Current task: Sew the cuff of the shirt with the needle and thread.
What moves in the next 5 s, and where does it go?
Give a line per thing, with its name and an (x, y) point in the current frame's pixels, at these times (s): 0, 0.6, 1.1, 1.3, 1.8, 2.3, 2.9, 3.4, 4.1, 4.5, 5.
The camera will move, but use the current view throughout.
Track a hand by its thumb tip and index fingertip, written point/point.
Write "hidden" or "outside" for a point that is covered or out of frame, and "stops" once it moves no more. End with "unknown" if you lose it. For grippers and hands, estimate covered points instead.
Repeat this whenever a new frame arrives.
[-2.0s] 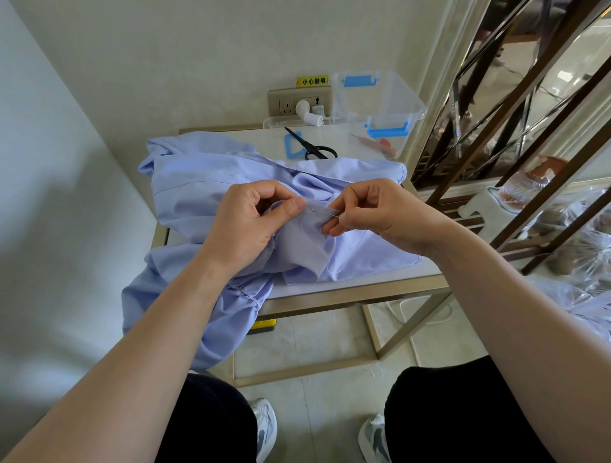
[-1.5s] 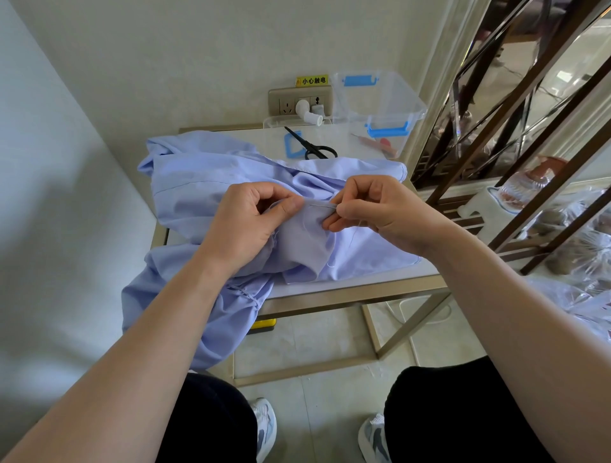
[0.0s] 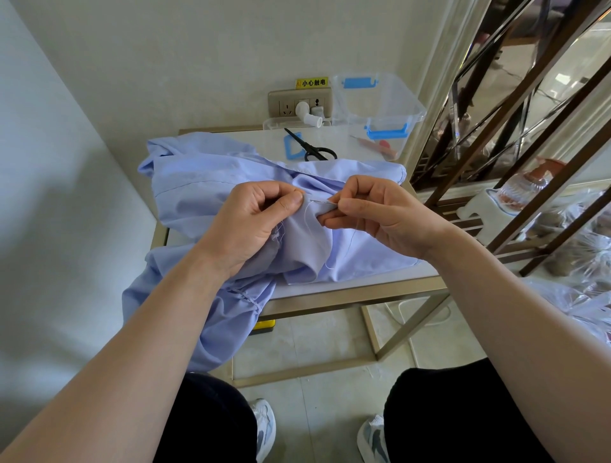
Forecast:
light blue shirt: (282, 234) (283, 238) (283, 235) (284, 239) (285, 241) (282, 233) (282, 234) (281, 235) (278, 230) (260, 237) (263, 234)
sewing needle with thread: (323, 200) (317, 201) (311, 194) (302, 206) (307, 203) (311, 203) (316, 203) (321, 201) hidden hidden hidden
left hand: (298, 196)/(309, 204) (308, 202)/(317, 207) (306, 197)/(313, 200) (309, 207)/(317, 211) (314, 204)/(314, 216) (292, 193)/(299, 202) (299, 196)/(303, 206) (296, 194)/(301, 201) (315, 243)/(294, 200) (245, 201)/(251, 195) (255, 175)/(276, 187)
right hand: (341, 206)/(339, 204) (323, 207)/(324, 212) (332, 203)/(330, 206) (327, 207)/(325, 209) (313, 205)/(314, 203) (338, 266)/(340, 269) (309, 208)/(322, 214) (327, 208)/(315, 207) (330, 196)/(327, 202) (335, 197)/(333, 202) (340, 210)/(334, 212)

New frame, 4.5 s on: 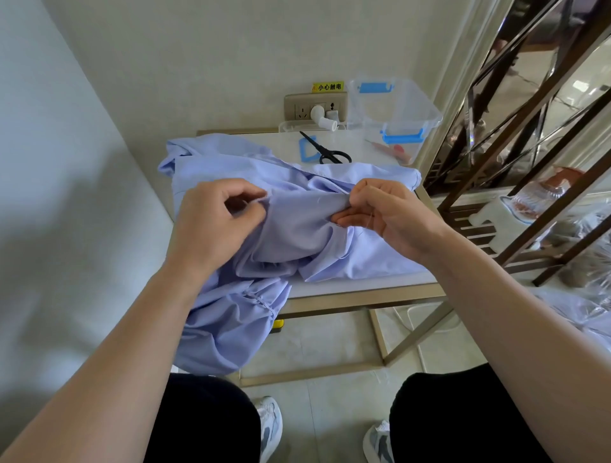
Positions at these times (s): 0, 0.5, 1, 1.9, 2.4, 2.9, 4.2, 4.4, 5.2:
light blue shirt: (277, 237) (280, 234) (285, 235) stops
sewing needle with thread: hidden hidden (348, 211) (338, 217) (342, 176) (340, 205) (339, 210) (339, 210) (334, 198)
left hand: (263, 202)/(270, 196) (274, 176)/(294, 188) (307, 195)/(312, 200) (305, 193)/(309, 196) (310, 198)/(314, 197) (313, 201)/(316, 209) (312, 201)/(317, 206) (312, 199)/(317, 205) (310, 194)/(321, 199)
right hand: (351, 200)/(350, 204) (356, 213)/(351, 214) (356, 216)/(356, 218) (331, 235)/(340, 236) (355, 191)/(348, 193) (349, 210)/(354, 209) (353, 214)/(358, 214) (353, 214)/(354, 215) (347, 203)/(355, 202)

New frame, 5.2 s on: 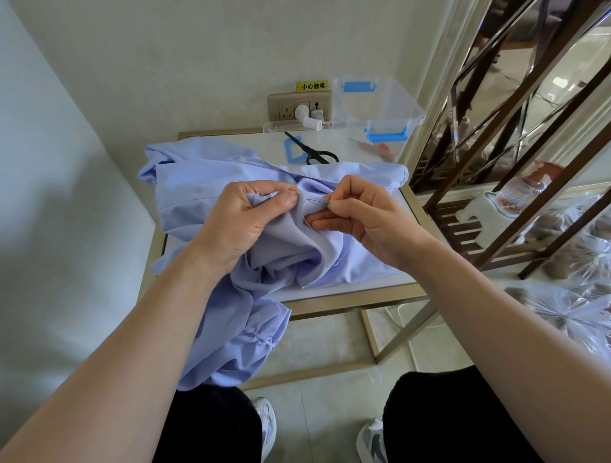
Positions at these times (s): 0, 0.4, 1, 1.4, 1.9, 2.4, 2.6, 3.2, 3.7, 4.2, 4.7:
sewing needle with thread: (317, 200) (309, 204) (302, 196) (303, 196) (307, 203) (326, 200) (321, 214) (334, 190) (311, 208) (317, 210) (316, 212)
left hand: (292, 196)/(303, 201) (299, 204)/(308, 209) (304, 197)/(308, 203) (309, 205)/(309, 210) (298, 208)/(303, 217) (302, 200)/(301, 205) (298, 200)/(298, 208) (298, 200)/(301, 204) (300, 210)/(304, 211) (297, 205)/(301, 213) (297, 205)/(302, 213)
right hand: (330, 205)/(338, 203) (321, 212)/(322, 214) (319, 202)/(319, 203) (309, 200)/(308, 193) (311, 197)/(310, 199) (310, 215)/(326, 215) (304, 218)/(319, 223) (343, 196)/(329, 190) (320, 214)/(324, 212) (333, 221)/(329, 218) (334, 222)/(333, 221)

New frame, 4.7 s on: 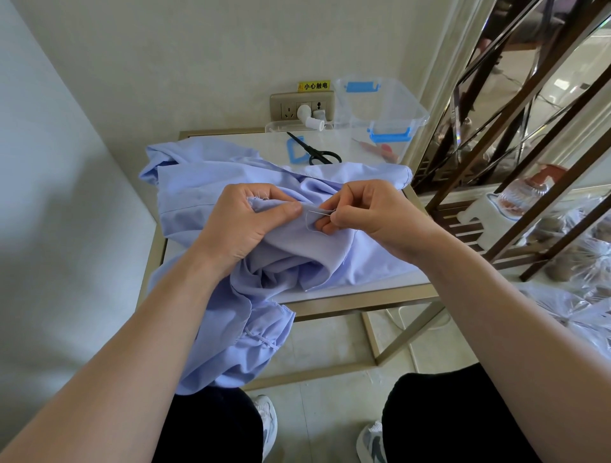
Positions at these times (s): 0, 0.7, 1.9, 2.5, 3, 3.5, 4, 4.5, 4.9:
sewing needle with thread: (319, 212) (316, 215) (317, 205) (315, 204) (311, 203) (311, 202) (307, 200) (307, 202) (304, 205)
left hand: (300, 205)/(305, 213) (300, 210)/(304, 215) (296, 204)/(309, 212) (299, 200)/(312, 203) (300, 202)/(306, 205) (297, 198)/(306, 204) (301, 200)/(310, 206) (304, 207)/(313, 212) (311, 214)/(314, 215)
right hand: (337, 223)/(336, 222) (333, 230)/(337, 229) (331, 211)/(332, 209) (332, 210)/(326, 210) (325, 207)/(321, 212) (325, 209)/(321, 210) (316, 209)/(317, 212) (314, 211)/(319, 212) (306, 208)/(308, 206)

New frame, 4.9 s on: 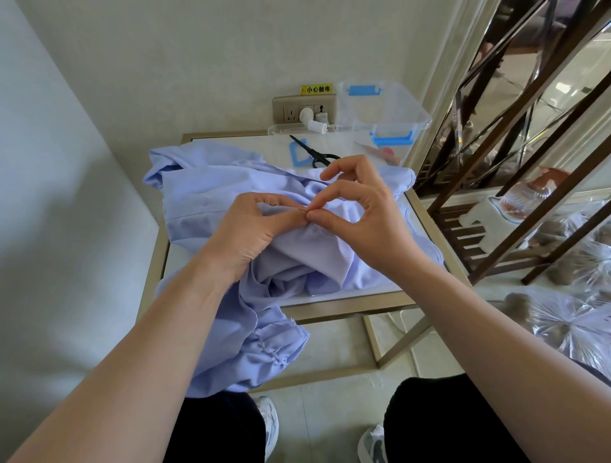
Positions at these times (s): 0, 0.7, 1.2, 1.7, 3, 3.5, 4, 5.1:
sewing needle with thread: (306, 208) (318, 229) (314, 213) (312, 208) (315, 212) (315, 215) (310, 217) (308, 207)
left hand: (314, 217)/(317, 219) (288, 200)/(292, 202) (298, 203)/(298, 209) (301, 203)/(305, 213) (296, 207)/(292, 218) (298, 208)/(289, 224) (296, 213)/(290, 222) (300, 207)/(309, 212)
right hand: (309, 211)/(311, 209) (310, 247)/(320, 250) (305, 220)/(314, 226) (300, 220)/(311, 225) (330, 219)/(337, 212) (329, 219)/(336, 212) (325, 225)/(326, 224) (327, 214)/(325, 216)

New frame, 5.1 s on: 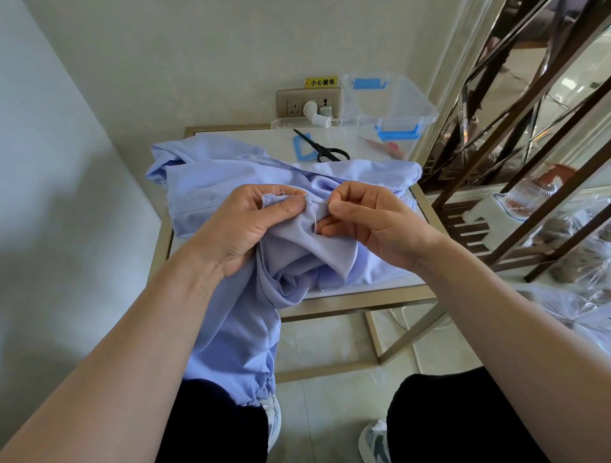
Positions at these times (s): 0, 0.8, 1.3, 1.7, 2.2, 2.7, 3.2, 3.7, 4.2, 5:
sewing needle with thread: (313, 200) (305, 193) (310, 195) (312, 190) (317, 186) (327, 222) (326, 199) (326, 202) (321, 197) (324, 208)
left hand: (305, 200)/(314, 206) (309, 197)/(319, 208) (313, 201)/(322, 213) (314, 204)/(320, 216) (310, 201)/(298, 221) (299, 192)/(300, 202) (303, 194)/(298, 210) (300, 194)/(304, 204) (305, 200)/(310, 210) (302, 199)/(292, 215)
right hand: (333, 208)/(331, 210) (325, 205)/(325, 203) (322, 209)/(324, 207) (324, 201)/(323, 193) (318, 190)/(324, 189) (327, 225)/(332, 230) (314, 212)/(321, 218) (333, 207)/(327, 210) (325, 198)/(330, 205) (339, 212)/(349, 207)

